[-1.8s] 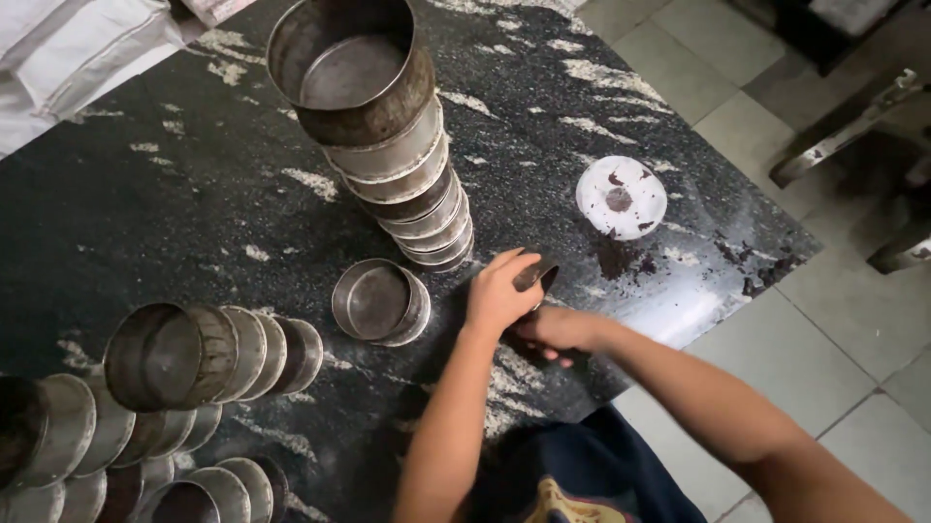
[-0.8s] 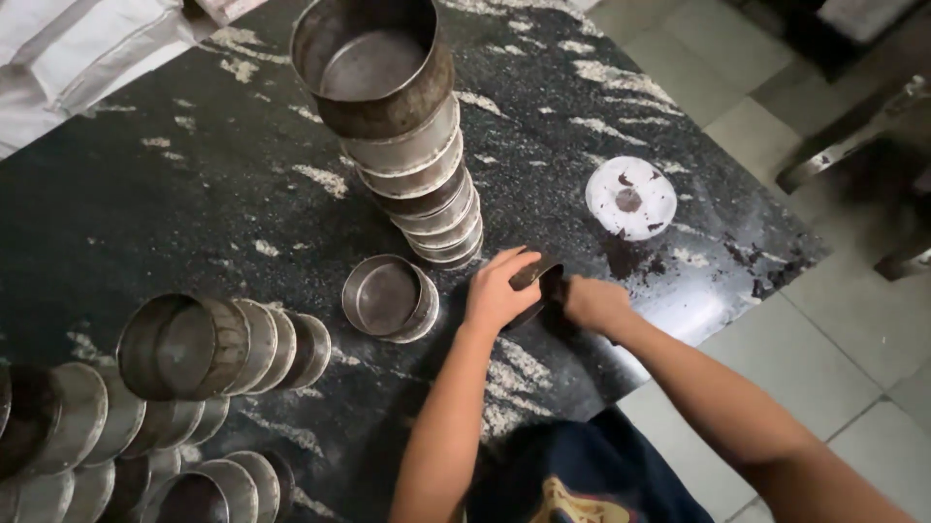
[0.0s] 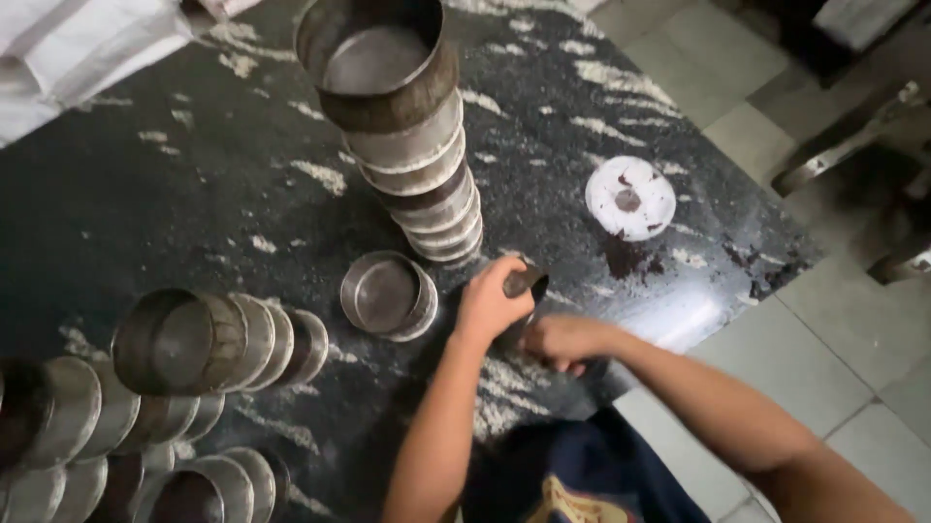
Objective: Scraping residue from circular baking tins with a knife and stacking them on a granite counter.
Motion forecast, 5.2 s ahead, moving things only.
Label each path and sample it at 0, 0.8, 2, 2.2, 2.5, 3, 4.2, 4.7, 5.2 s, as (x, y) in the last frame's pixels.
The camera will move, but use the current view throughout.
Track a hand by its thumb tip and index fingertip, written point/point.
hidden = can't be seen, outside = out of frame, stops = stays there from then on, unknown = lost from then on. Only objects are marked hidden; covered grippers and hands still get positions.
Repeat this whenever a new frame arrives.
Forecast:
black-handled knife: (535, 344) (551, 332) (552, 301) (542, 360) (541, 349) (565, 309) (562, 304) (541, 345) (553, 320)
right hand: (532, 340)/(544, 355) (541, 325)/(549, 342) (546, 315)/(547, 316) (535, 348)/(541, 361) (522, 336)/(536, 353) (547, 302)/(555, 310) (551, 321)/(549, 323) (527, 334)/(527, 341) (539, 319)/(551, 335)

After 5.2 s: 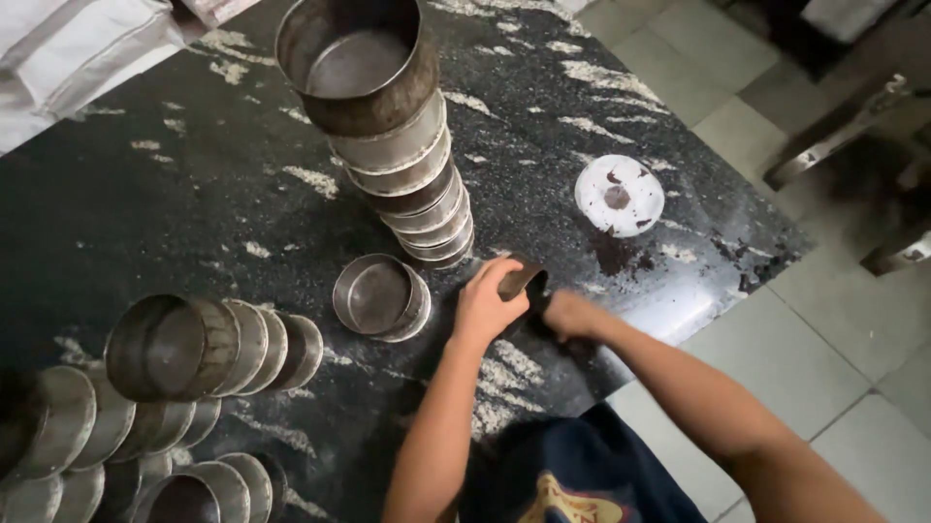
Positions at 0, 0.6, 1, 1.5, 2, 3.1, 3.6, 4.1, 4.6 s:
dark round metal baking tin: (522, 292) (523, 291) (521, 287) (521, 286) (518, 289) (517, 283) (503, 288) (513, 288) (508, 294)
black-handled knife: (553, 315) (556, 310) (537, 340) (554, 291) (538, 340) (541, 318) (530, 302) (532, 342) (538, 293)
left hand: (522, 287)/(514, 261) (522, 292)/(515, 263) (518, 289)/(512, 261) (518, 288)/(509, 256) (523, 284)/(512, 262) (516, 285)/(507, 259) (507, 292)/(489, 268) (514, 281)/(505, 258) (512, 293)/(491, 268)
right hand: (539, 314)/(551, 330) (537, 305)/(549, 325) (526, 333)/(540, 349) (546, 301)/(558, 308) (527, 332)/(541, 349) (536, 317)/(547, 321) (525, 307)/(539, 315) (516, 330)/(532, 347) (534, 318)/(543, 323)

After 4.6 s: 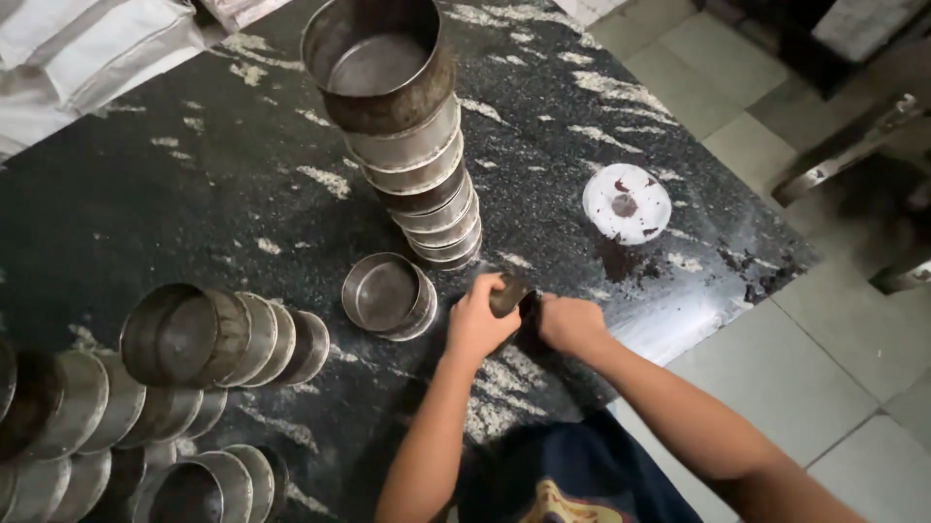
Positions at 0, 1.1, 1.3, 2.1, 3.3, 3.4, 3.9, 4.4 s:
dark round metal baking tin: (511, 305) (522, 305) (527, 300) (523, 296) (520, 314) (518, 312) (506, 291) (503, 282)
black-handled knife: (540, 305) (529, 359) (551, 326) (559, 324) (528, 371) (559, 326) (525, 335) (574, 351)
left hand: (514, 304)/(494, 280) (526, 293)/(515, 271) (529, 295)/(520, 272) (529, 312)/(513, 283) (522, 301)/(512, 282) (520, 302)/(510, 282) (497, 275)/(478, 266) (505, 285)/(483, 268)
right hand: (535, 329)/(545, 335) (516, 347)/(533, 366) (540, 325)/(560, 333) (549, 337)/(548, 337) (517, 358)/(527, 373) (537, 345)/(539, 350) (530, 366)/(514, 317) (575, 353)/(562, 346)

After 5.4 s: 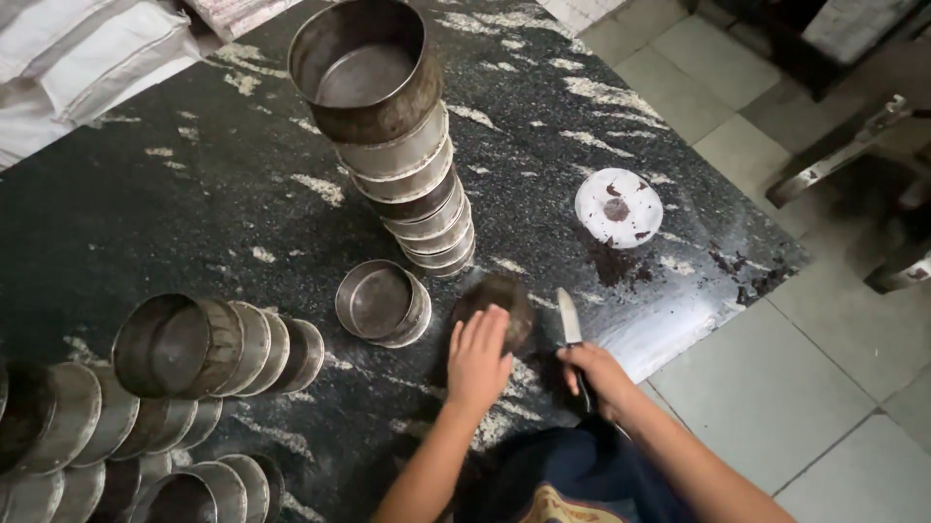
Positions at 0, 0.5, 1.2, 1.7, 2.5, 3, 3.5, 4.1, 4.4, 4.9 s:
dark round metal baking tin: (495, 311) (513, 318) (518, 353) (510, 361) (518, 362) (514, 357) (515, 352) (511, 347) (512, 362) (514, 357)
black-handled knife: (575, 346) (544, 357) (537, 394) (538, 389) (539, 401) (543, 394) (541, 389) (557, 369) (541, 391) (542, 394)
left hand: (508, 351)/(498, 310) (490, 329)/(475, 297) (503, 344)/(493, 311) (504, 356)/(496, 314) (514, 354)/(500, 318) (509, 359)/(493, 321) (509, 360)/(490, 315) (506, 364)/(485, 313) (504, 360)/(493, 321) (507, 362)/(493, 317)
right hand: (562, 352)/(564, 360) (545, 366)/(515, 329) (538, 400)/(502, 353) (537, 402)/(506, 348) (541, 408)/(511, 352) (544, 404)/(520, 352) (535, 396)/(514, 342) (551, 381)/(527, 329) (538, 405)/(510, 351) (536, 404)/(511, 348)

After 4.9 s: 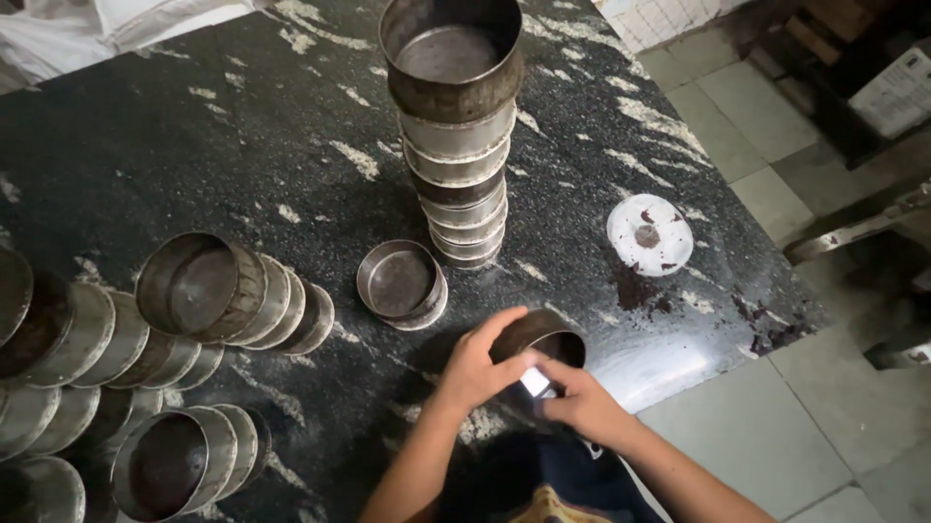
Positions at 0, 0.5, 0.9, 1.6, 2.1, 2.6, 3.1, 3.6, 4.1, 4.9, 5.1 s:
black-handled knife: (551, 397) (574, 376) (573, 375) (572, 376) (572, 377) (572, 377) (572, 376) (572, 376) (566, 379) (556, 394) (568, 376)
right hand: (544, 406)/(527, 346) (562, 378)/(556, 329) (561, 377)/(558, 327) (560, 378)/(556, 328) (560, 378)/(555, 328) (560, 378)/(555, 329) (560, 377)/(555, 329) (560, 378)/(555, 330) (559, 386)/(551, 332) (554, 397)/(543, 337) (559, 383)/(552, 330)

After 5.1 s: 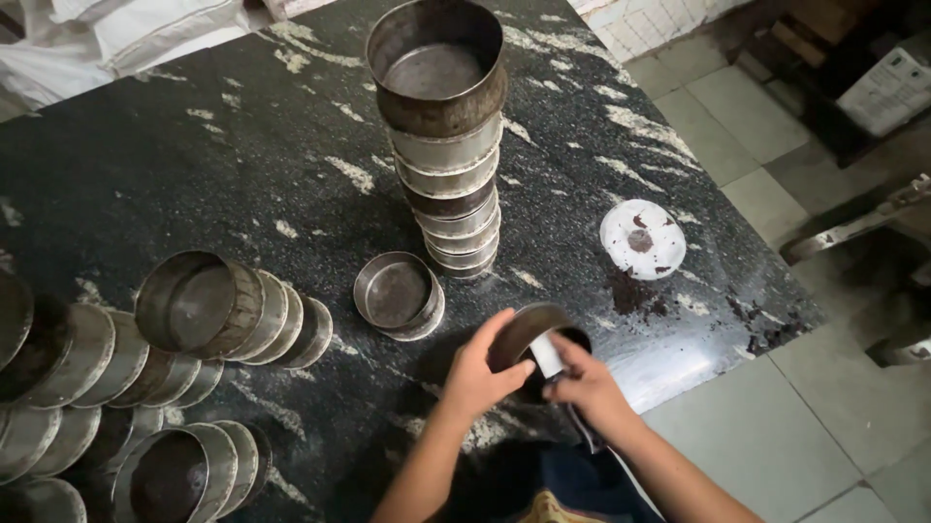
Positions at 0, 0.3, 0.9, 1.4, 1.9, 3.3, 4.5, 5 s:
dark round metal baking tin: (540, 350) (532, 352) (497, 319) (511, 332) (528, 358) (534, 331) (506, 324) (502, 304)
black-handled knife: (561, 384) (548, 401) (562, 403) (574, 390) (536, 386) hidden (589, 384) (566, 390)
left hand: (529, 364)/(514, 316) (526, 357)/(517, 322) (503, 320)/(481, 284) (511, 354)/(487, 313) (521, 358)/(509, 312) (529, 356)/(512, 313) (508, 371)/(515, 333) (504, 333)/(475, 288)
right hand: (553, 390)/(545, 338) (549, 412)/(521, 354) (553, 410)/(556, 412) (577, 375)/(552, 385) (531, 383)/(521, 362) (538, 363)/(526, 336) (588, 397)/(587, 373) (563, 386)/(569, 391)

